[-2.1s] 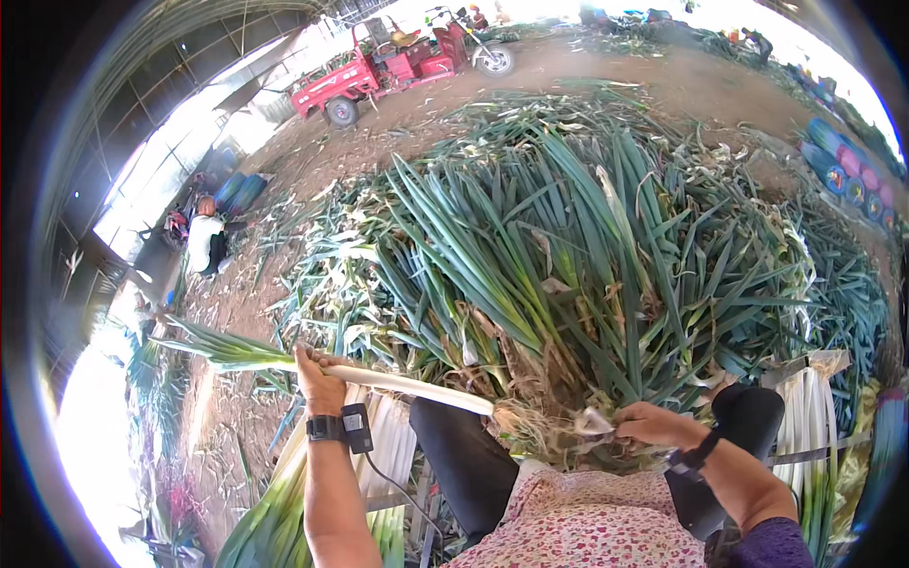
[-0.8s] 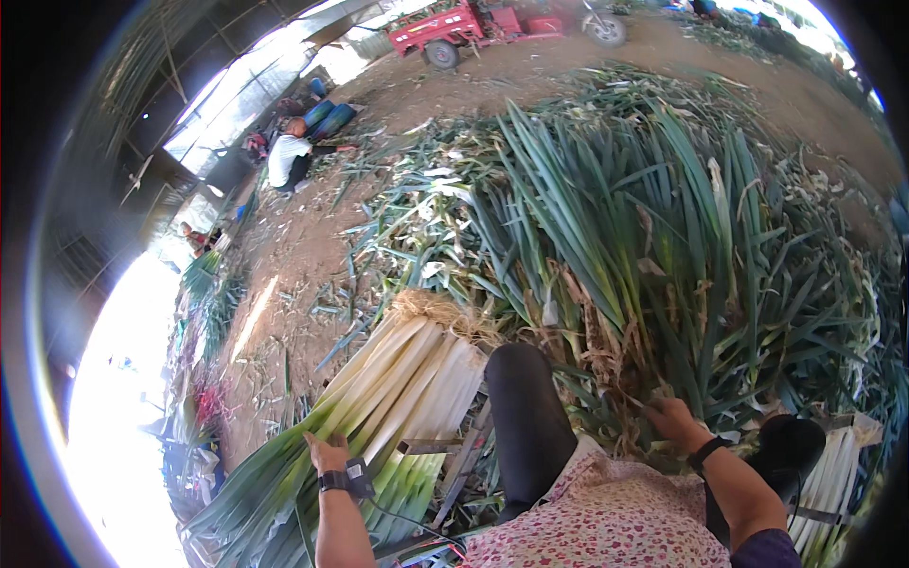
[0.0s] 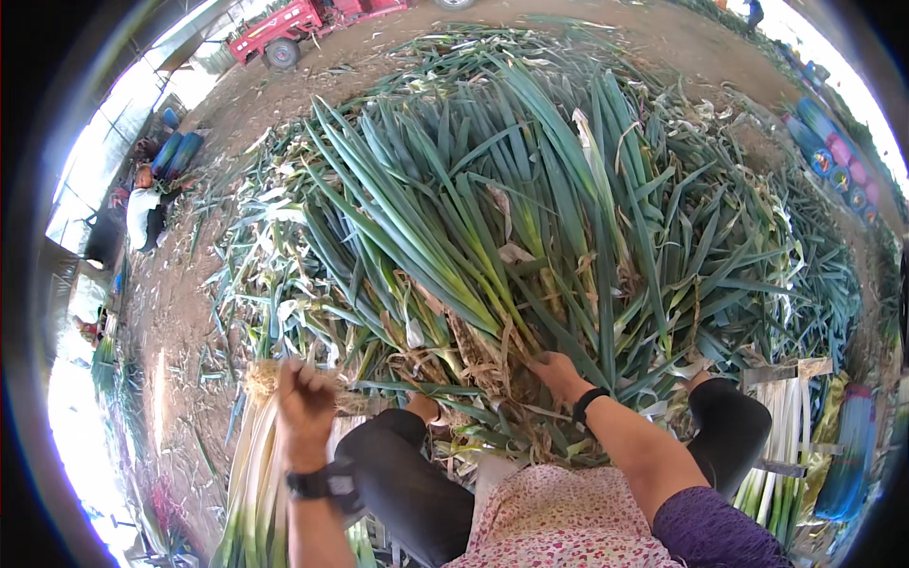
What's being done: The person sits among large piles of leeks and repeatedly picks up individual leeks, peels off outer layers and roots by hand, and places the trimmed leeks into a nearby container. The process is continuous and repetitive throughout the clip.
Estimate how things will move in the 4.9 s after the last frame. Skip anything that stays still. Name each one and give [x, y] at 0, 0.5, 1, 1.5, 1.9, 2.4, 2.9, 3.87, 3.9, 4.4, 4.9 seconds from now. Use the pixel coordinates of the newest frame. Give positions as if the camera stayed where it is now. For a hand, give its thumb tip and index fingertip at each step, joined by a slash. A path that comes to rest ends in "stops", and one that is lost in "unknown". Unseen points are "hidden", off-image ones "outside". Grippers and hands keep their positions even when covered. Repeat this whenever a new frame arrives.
slender leek with bent leaves: [511, 305] [505, 298] [485, 288] [450, 284] [442, 282] [451, 278] [455, 282] [420, 288] [415, 288] [385, 289] [424, 280]
left hand: [286, 356]/[292, 367] [407, 282]/[412, 281] [477, 287]/[481, 286] [439, 281]/[486, 271] [436, 273]/[482, 271] [444, 269]/[480, 275] [417, 272]/[482, 279] [423, 265]/[415, 267] [414, 262]/[407, 266] [372, 260]/[362, 260] [425, 273]/[435, 264]
right hand: [530, 365]/[535, 361] [510, 331]/[514, 324] [517, 405]/[520, 382] [519, 355]/[520, 342] [536, 386]/[545, 359] [498, 391]/[499, 377] [502, 376]/[488, 367] [488, 417]/[490, 407] [491, 422]/[493, 413] [514, 395]/[526, 375] [495, 364]/[500, 346]

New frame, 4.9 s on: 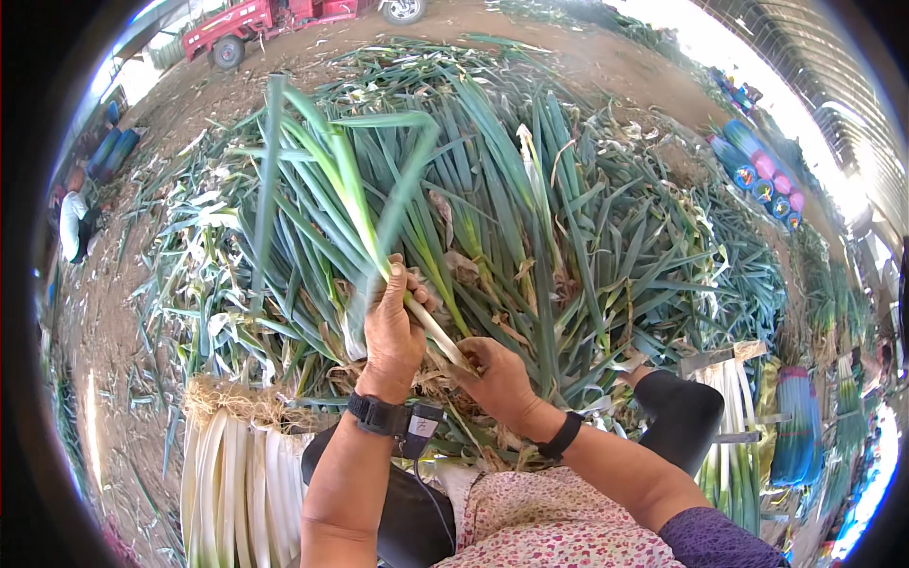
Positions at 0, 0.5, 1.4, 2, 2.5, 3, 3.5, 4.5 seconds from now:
slender leek with bent leaves: [388, 275] [399, 272] [374, 269] [452, 270] [467, 281] [424, 268] [412, 268] [363, 281]
left hand: [394, 266]/[400, 260] [389, 259]/[422, 255] [366, 253]/[382, 249] [485, 308]/[484, 286] [472, 298]/[488, 289] [437, 276]/[439, 252] [430, 277]/[425, 253] [373, 271]/[371, 273]
right hand: [459, 361]/[463, 343] [473, 362]/[471, 363] [451, 366]/[451, 330] [480, 304]/[482, 296] [559, 307]/[557, 298] [484, 413]/[479, 397] [475, 406]/[475, 400] [467, 435]/[457, 426]

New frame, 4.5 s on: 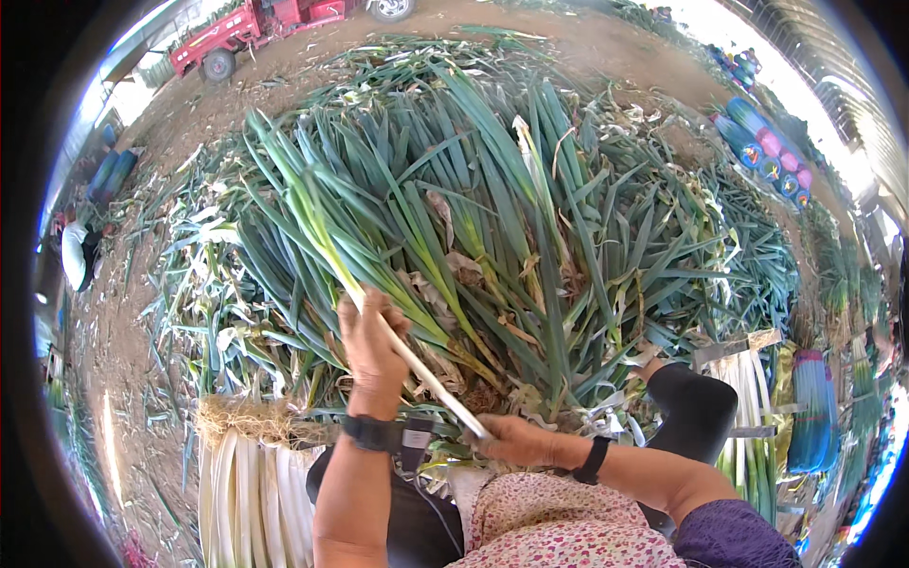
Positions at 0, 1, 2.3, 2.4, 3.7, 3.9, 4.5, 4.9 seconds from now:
slender leek with bent leaves: [359, 295] [417, 314] [406, 309] [404, 307] [418, 297] [429, 295] [361, 286] [302, 287]
slender leek with curved stem: [419, 315] [442, 308] [430, 300] [425, 299] [435, 294] [458, 290] [388, 290] [334, 287]
left hand: [367, 286]/[366, 288] [450, 300]/[449, 301] [447, 295]/[437, 291] [441, 292]/[434, 291] [450, 287]/[446, 288] [465, 294]/[468, 288] [383, 264]/[377, 263] [318, 260]/[311, 262]
right hand: [474, 445]/[465, 434] [472, 387]/[467, 362] [487, 380]/[488, 363] [485, 386]/[485, 370] [465, 366]/[464, 354] [487, 341]/[484, 334] [542, 426]/[545, 413] [613, 446]/[618, 442]

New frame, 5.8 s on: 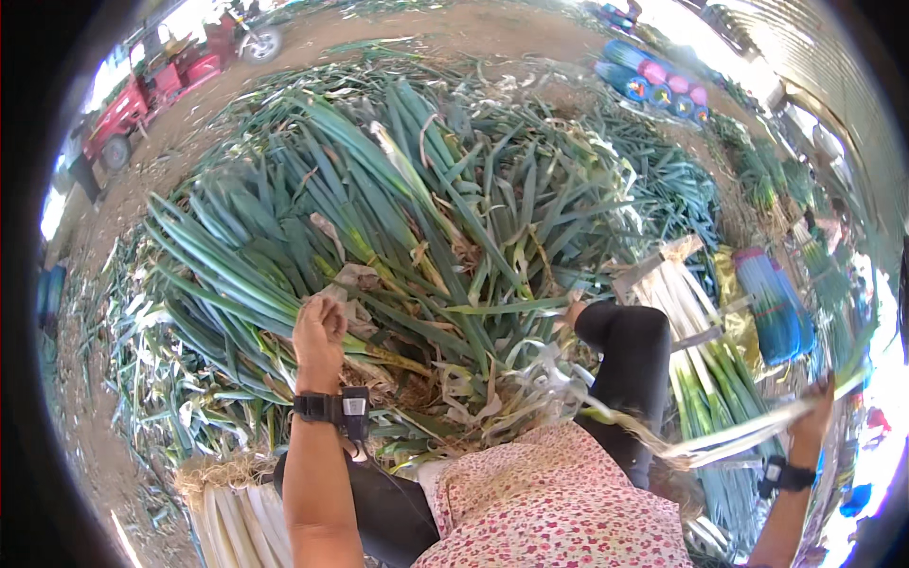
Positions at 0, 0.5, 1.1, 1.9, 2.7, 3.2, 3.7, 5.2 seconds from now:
slender leek with bent leaves: [807, 408] [742, 551] [826, 481] hidden hidden hidden hidden hidden
slender leek with curved stem: [810, 402] [747, 549] [832, 480] hidden hidden hidden hidden hidden
thick leek with long leaves: [320, 334] [320, 334] [320, 334] [320, 334] [276, 315] [251, 312] [246, 294] [263, 282]
left hand: [316, 301]/[321, 296] [428, 309]/[427, 302] [695, 497]/[705, 473] [513, 447]/[498, 432] [267, 333]/[264, 320] [282, 317]/[279, 321] [295, 295]/[309, 276] [323, 282]/[333, 273]
right hand: [827, 375]/[821, 378] [763, 542]/[757, 549] [848, 467]/[841, 472] [790, 502]/[786, 501] [382, 369]/[384, 340] [362, 362]/[364, 342] [362, 355]/[362, 330] [349, 332]/[344, 301]

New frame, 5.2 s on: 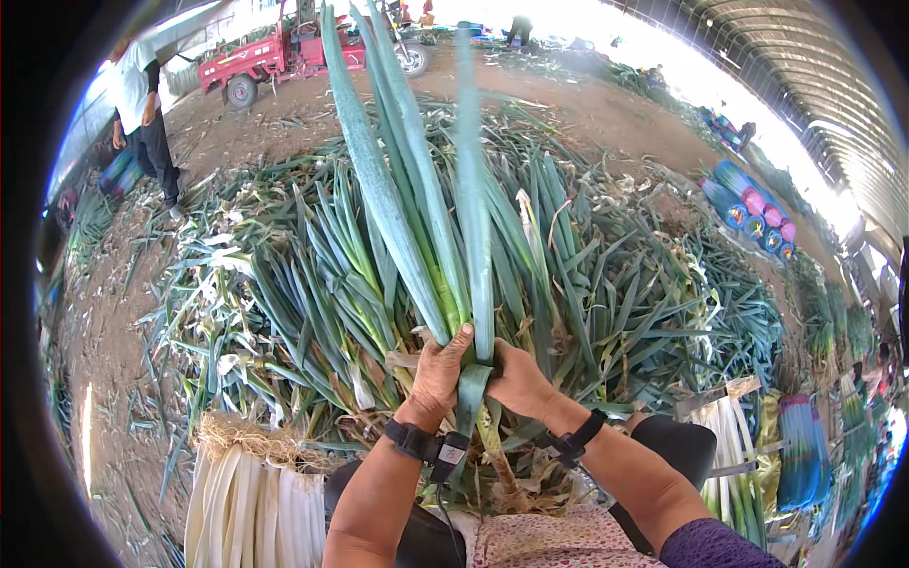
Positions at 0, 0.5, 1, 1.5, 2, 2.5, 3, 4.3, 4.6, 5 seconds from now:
thick leek with long leaves: [452, 312] [383, 303] [404, 310] [411, 300] [395, 309] [374, 311] [408, 293] [364, 308] [343, 309] [399, 310]
long outer leek leaf: [479, 284] [530, 349] hidden hidden hidden hidden hidden hidden hidden hidden
left hand: [469, 326]/[474, 320] [396, 296]/[402, 305] [372, 304]/[430, 295] [413, 307]/[433, 306] [406, 302]/[408, 300] [381, 300]/[379, 304] [391, 302]/[419, 283] [393, 308]/[385, 305] [355, 294]/[340, 297] [407, 307]/[389, 294]
right hand: [473, 378]/[476, 349] [532, 444]/[540, 423] [464, 370]/[456, 361] [464, 379]/[462, 356] [496, 409]/[489, 402] [557, 467]/[556, 460] [464, 395]/[472, 362] [544, 433]/[542, 429] [558, 472]/[561, 449] [449, 402]/[457, 383]

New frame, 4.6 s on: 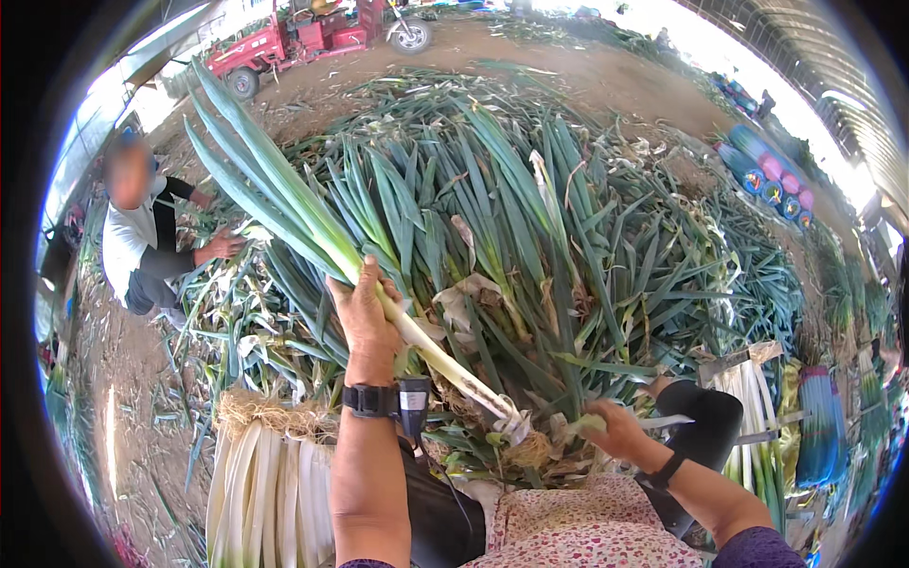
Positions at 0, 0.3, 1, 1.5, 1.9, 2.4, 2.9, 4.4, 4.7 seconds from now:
thick leek with long leaves: [358, 273] [412, 267] [418, 267] [402, 259] [400, 250] [356, 250] [376, 251] [411, 262] [397, 262]
left hand: [369, 256]/[355, 260] [422, 265]/[404, 254] [434, 268]/[395, 244] [415, 261]/[372, 235] [415, 247]/[395, 226] [378, 251]/[371, 242] [388, 249]/[393, 228] [430, 257]/[422, 258] [414, 251]/[407, 257]
right hand: [582, 435]/[584, 411] [469, 362]/[476, 342] [461, 361]/[463, 322] [490, 359]/[490, 351] [492, 410]/[492, 390] [597, 495]/[602, 491] [502, 391]/[474, 374] [516, 425]/[515, 422] [566, 466]/[555, 457]

